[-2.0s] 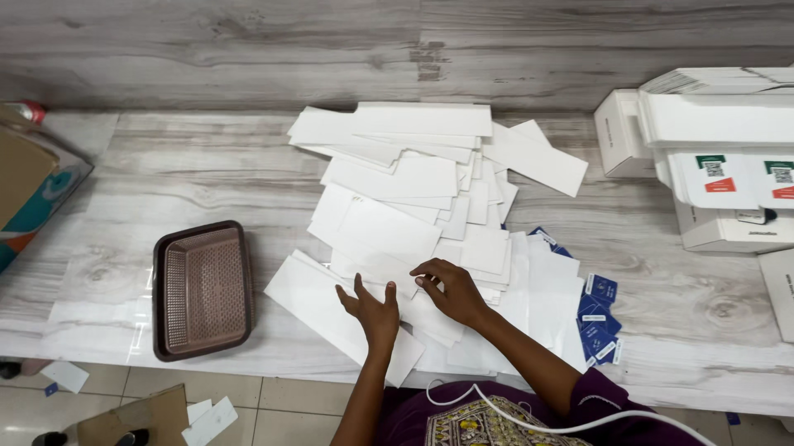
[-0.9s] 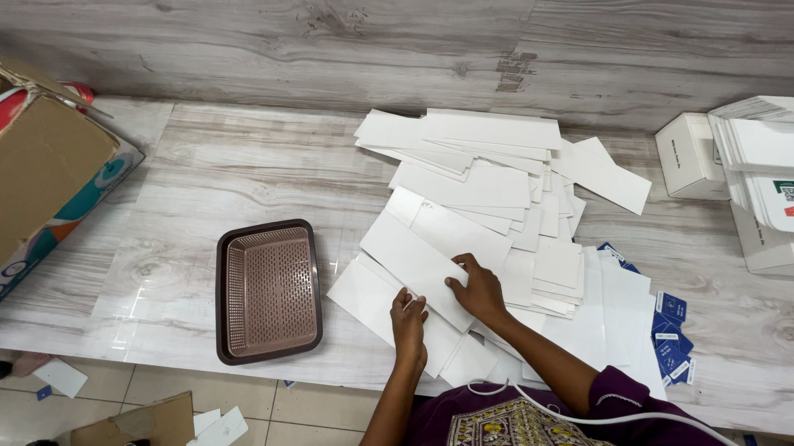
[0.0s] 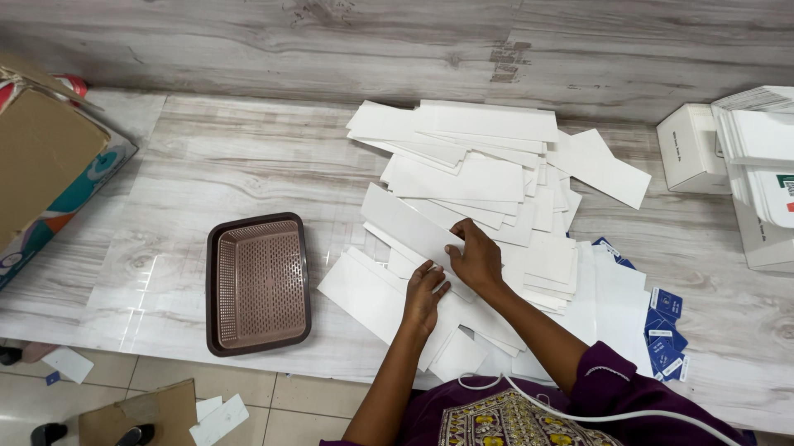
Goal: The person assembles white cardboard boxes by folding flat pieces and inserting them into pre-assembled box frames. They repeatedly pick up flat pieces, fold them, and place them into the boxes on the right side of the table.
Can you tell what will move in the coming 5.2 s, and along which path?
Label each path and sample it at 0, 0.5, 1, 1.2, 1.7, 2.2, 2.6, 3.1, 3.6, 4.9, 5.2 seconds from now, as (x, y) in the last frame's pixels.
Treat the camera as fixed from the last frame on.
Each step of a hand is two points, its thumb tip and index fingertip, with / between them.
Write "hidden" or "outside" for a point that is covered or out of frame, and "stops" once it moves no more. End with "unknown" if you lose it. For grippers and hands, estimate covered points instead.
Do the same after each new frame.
stack of white cardboard sheets: (418, 235) (381, 303) (385, 302) (386, 305) (384, 299) (382, 279) (429, 238) (502, 236) (664, 257) (760, 145) (778, 150)
left hand: (439, 268)/(433, 263) (400, 329)/(389, 326) (397, 330)/(392, 328) (401, 334)/(394, 326) (398, 331)/(388, 326) (401, 323)/(371, 306) (427, 281)/(407, 260) (494, 270)/(482, 243) (627, 265)/(619, 248) (740, 161)/(762, 146) (716, 207)/(726, 169)
right hand: (448, 248)/(457, 230) (413, 323)/(417, 297) (402, 327)/(417, 294) (403, 328)/(419, 295) (404, 321)/(422, 285) (417, 296)/(428, 271) (463, 270)/(477, 246) (522, 262)/(529, 251) (696, 269)/(708, 267) (785, 187)/outside (761, 204)/outside

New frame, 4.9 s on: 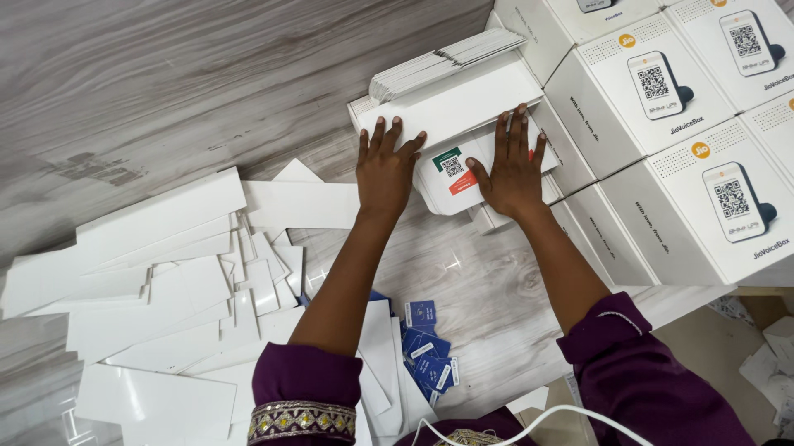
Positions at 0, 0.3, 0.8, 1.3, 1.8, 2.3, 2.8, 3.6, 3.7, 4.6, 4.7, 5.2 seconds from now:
stack of white cardboard sheets: hidden hidden (153, 319) (159, 333) (152, 366) (151, 393) (149, 392) (105, 438) (77, 445) (151, 246) (156, 243) (144, 323)
left hand: (417, 155)/(425, 134) (408, 223)/(393, 185) (245, 379)/(231, 365) (219, 391)/(210, 373) (222, 393)/(216, 372) (199, 392)/(205, 374) (198, 392)/(205, 375) (180, 445)/(168, 436) outside/(149, 439) (208, 270)/(222, 258) (207, 272)/(221, 261) (217, 326)/(229, 331)
right hand: (469, 159)/(508, 114) (448, 195)/(476, 160) (266, 350)/(250, 310) (238, 357)/(217, 317) (224, 382)/(210, 328) (206, 370)/(202, 336) (182, 381)/(205, 335) (173, 441)/(182, 397) (161, 443)/(172, 395) (203, 240)/(199, 193) (213, 237)/(210, 195) (212, 328)/(210, 288)

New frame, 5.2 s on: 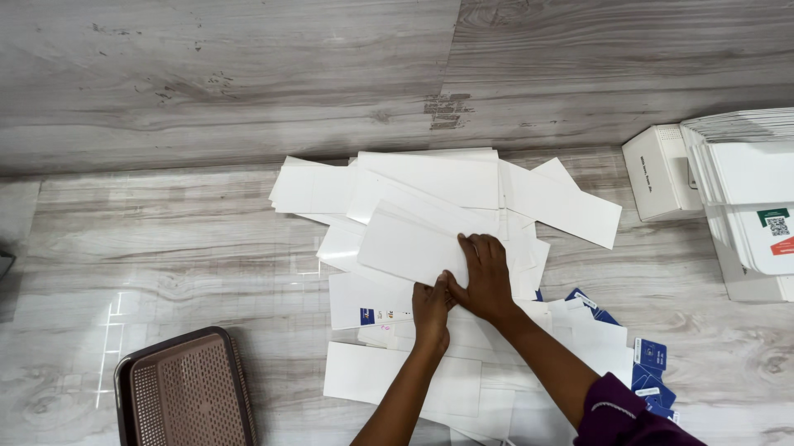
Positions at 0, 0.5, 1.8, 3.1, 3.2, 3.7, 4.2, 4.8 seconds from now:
stack of white cardboard sheets: (419, 248) (416, 286) (616, 308) (762, 211) (765, 211) (778, 223) stops
stack of white cardboard sheets: hidden hidden hidden hidden hidden (461, 298) (417, 303) (400, 311)
left hand: (444, 274)/(442, 282) (433, 321)/(425, 313) (563, 344)/(569, 301) (702, 242)/(652, 197) (688, 258)/(655, 218) (515, 316)/(507, 297) (405, 315)/(389, 303) (434, 353)/(402, 330)
right hand: (447, 275)/(461, 238) (433, 303)/(457, 264) (632, 324)/(632, 318) outside/(772, 256) outside/(769, 256) (553, 306)/(555, 299) (424, 333)/(446, 282) (418, 336)/(431, 300)

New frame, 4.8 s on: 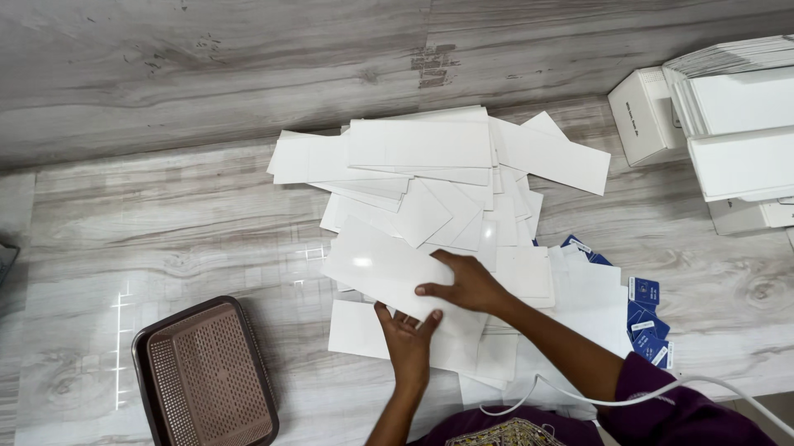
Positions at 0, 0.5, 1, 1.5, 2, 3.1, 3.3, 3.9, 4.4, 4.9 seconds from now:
stack of white cardboard sheets: (397, 273) (420, 157) (418, 229) (405, 278) (418, 299) (446, 302) (469, 280) (613, 270) (762, 205) (765, 143)
left hand: (434, 310)/(402, 292) (439, 200)/(429, 190) (436, 244)/(418, 237) (419, 299)/(388, 294) (419, 319)/(388, 310) (452, 327)/(436, 300) (455, 309)/(447, 289) (533, 296)/(552, 262) (652, 220)/(626, 191) (689, 188)/(651, 137)
right hand: (417, 295)/(427, 260) (419, 180)/(441, 121) (426, 237)/(445, 210) (409, 291)/(431, 270) (419, 308)/(427, 264) (479, 315)/(489, 288) (486, 299)/(493, 282) (623, 279)/(618, 270) (776, 224)/(774, 223) (784, 178)/(774, 173)

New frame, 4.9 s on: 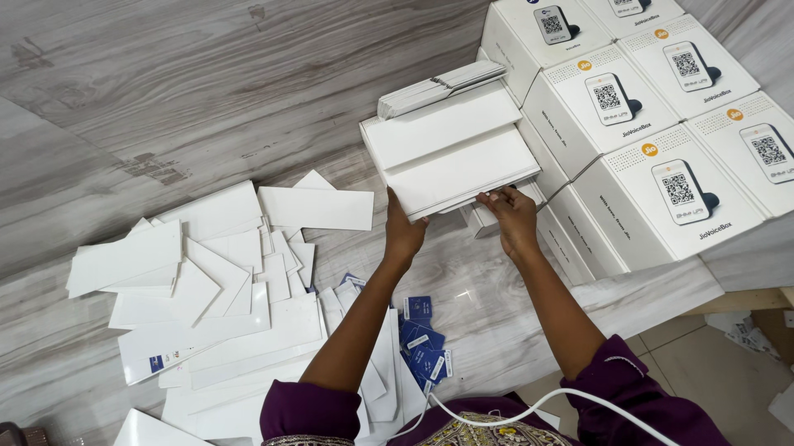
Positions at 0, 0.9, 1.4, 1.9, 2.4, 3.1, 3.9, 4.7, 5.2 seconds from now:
stack of white cardboard sheets: (463, 171) (480, 170) stops
stack of white cardboard sheets: (155, 431) (155, 431) (155, 431) (192, 439) (176, 445) (167, 319) (177, 362) (187, 369) (181, 378)
left hand: (427, 220)/(386, 185) (410, 245)/(396, 220) (271, 365)/(263, 350) (219, 431)/outside (210, 434)/(211, 423) (188, 330)/(185, 321) (209, 367)/(213, 359) (220, 372)/(217, 370) (223, 373)/(215, 373)
right hand: (490, 194)/(488, 190) (434, 234)/(456, 202) (304, 361)/(295, 345) (240, 441)/(230, 407) (219, 439)/(225, 396) (166, 281)/(155, 250) (194, 333)/(195, 285) (221, 322)/(216, 280) (207, 328)/(212, 286)

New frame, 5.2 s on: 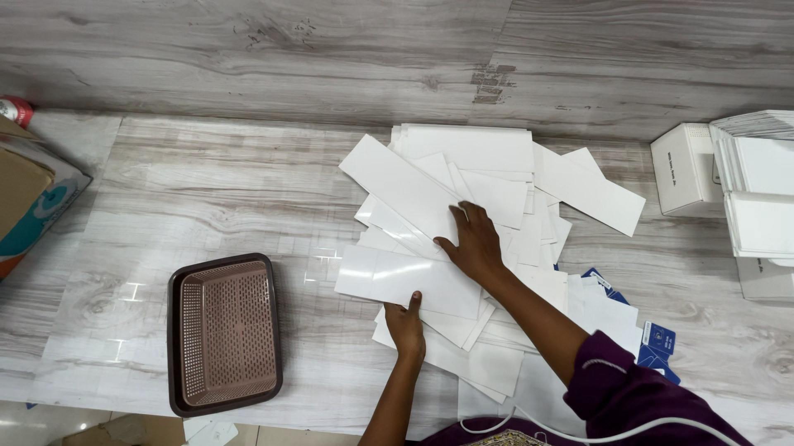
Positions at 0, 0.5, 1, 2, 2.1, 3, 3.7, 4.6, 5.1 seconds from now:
stack of white cardboard sheets: (409, 280) (415, 265) (437, 260) (648, 313) (681, 313) (774, 210) outside stops
white cardboard sheets: hidden hidden (405, 178) (405, 178) (405, 178) (405, 178) (405, 178) (435, 215) (432, 233)
left hand: (420, 291)/(400, 285) (403, 286)/(393, 283) (451, 301)/(425, 274) (608, 345)/(595, 312) (631, 340)/(614, 308) (733, 234)/(706, 194) (648, 280)/(628, 250) (426, 277)/(414, 260) (436, 278)/(428, 268)
right hand: (435, 245)/(455, 208) (451, 290)/(460, 232) (459, 298)/(477, 258) (691, 311)/(690, 308) (731, 311)/(731, 309) outside (712, 246)/(708, 259) (460, 289)/(473, 262) (450, 290)/(466, 248)

